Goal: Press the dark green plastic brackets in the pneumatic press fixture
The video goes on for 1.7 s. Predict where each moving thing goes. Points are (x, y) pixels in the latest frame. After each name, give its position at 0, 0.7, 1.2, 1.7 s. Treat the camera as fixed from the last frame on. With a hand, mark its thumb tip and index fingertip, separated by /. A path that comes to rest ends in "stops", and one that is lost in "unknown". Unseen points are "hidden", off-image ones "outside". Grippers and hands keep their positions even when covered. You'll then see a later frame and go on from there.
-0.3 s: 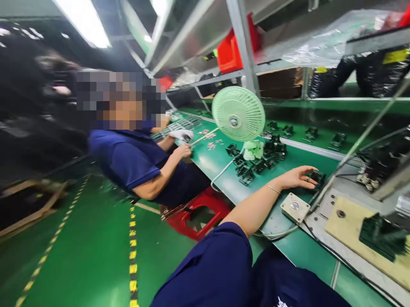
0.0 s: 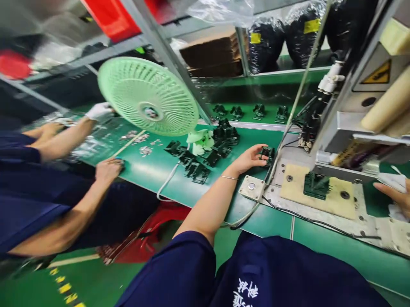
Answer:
right hand: (375, 187)/(386, 191) (371, 184)/(378, 186) (372, 184)/(379, 187) (372, 184)/(384, 188)

